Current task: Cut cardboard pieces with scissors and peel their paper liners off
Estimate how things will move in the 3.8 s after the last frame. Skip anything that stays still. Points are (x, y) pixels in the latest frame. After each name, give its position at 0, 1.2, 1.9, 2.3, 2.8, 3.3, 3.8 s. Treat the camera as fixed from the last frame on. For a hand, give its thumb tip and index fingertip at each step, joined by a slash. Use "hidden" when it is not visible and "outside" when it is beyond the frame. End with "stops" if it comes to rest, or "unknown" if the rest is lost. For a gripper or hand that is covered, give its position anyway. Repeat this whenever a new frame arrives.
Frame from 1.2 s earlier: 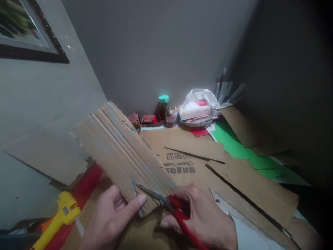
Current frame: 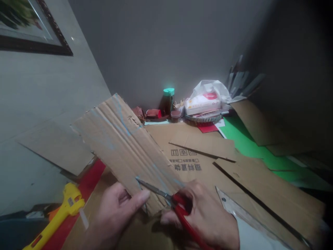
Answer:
red-handled scissors: (175, 203) (175, 211) (169, 207) (170, 203) (168, 208) (163, 207) (163, 204)
left hand: (150, 183)/(150, 185) (146, 189)/(143, 182) unknown
right hand: (159, 219)/(190, 215) (163, 243)/(160, 213) (159, 229)/(160, 212) (154, 231)/(164, 215) (148, 236)/(140, 196) (150, 230)/(139, 193) (146, 227)/(149, 200)

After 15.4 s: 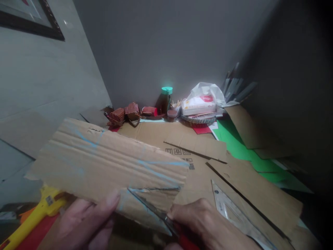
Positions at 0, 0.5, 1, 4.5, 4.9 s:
cardboard piece with blue markings: hidden hidden (112, 169) (83, 161) (98, 164)
red-handled scissors: (172, 224) (171, 223) (174, 221) (169, 219) (199, 190)
right hand: (159, 247)/outside outside outside/(174, 248) outside/(156, 231) (178, 202)/(185, 175)

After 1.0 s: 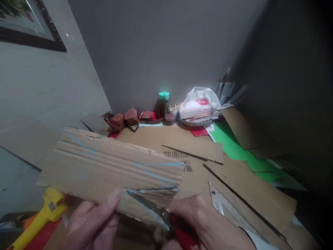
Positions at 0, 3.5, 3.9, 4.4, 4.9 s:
cardboard piece with blue markings: (112, 172) (85, 165) (99, 168) (107, 169) (117, 176)
red-handled scissors: (172, 221) (168, 220) (193, 189) (189, 194) (197, 213)
left hand: (120, 192)/(112, 172) (101, 186)/(98, 168) (112, 183)/(107, 176) (133, 189)/(120, 165) (131, 187)/(124, 188)
right hand: outside/(171, 246) outside/(154, 232) (174, 201)/(181, 176) (165, 213)/(178, 189) (163, 234)/(189, 210)

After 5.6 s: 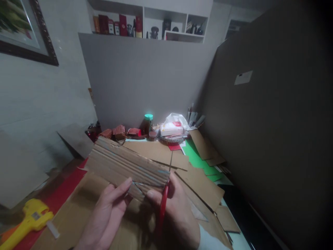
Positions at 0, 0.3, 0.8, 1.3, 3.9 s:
cardboard piece with blue markings: (125, 167) (126, 168) (125, 172) (128, 176) (103, 176)
left hand: (132, 180)/(131, 176) (136, 181)/(127, 188) (134, 181)/(127, 189) (132, 185)/(130, 180) (123, 184)/(125, 186)
right hand: (147, 192)/(155, 173) (150, 189)/(155, 168) (151, 188)/(151, 167) (149, 185)/(153, 170) (153, 196)/(150, 193)

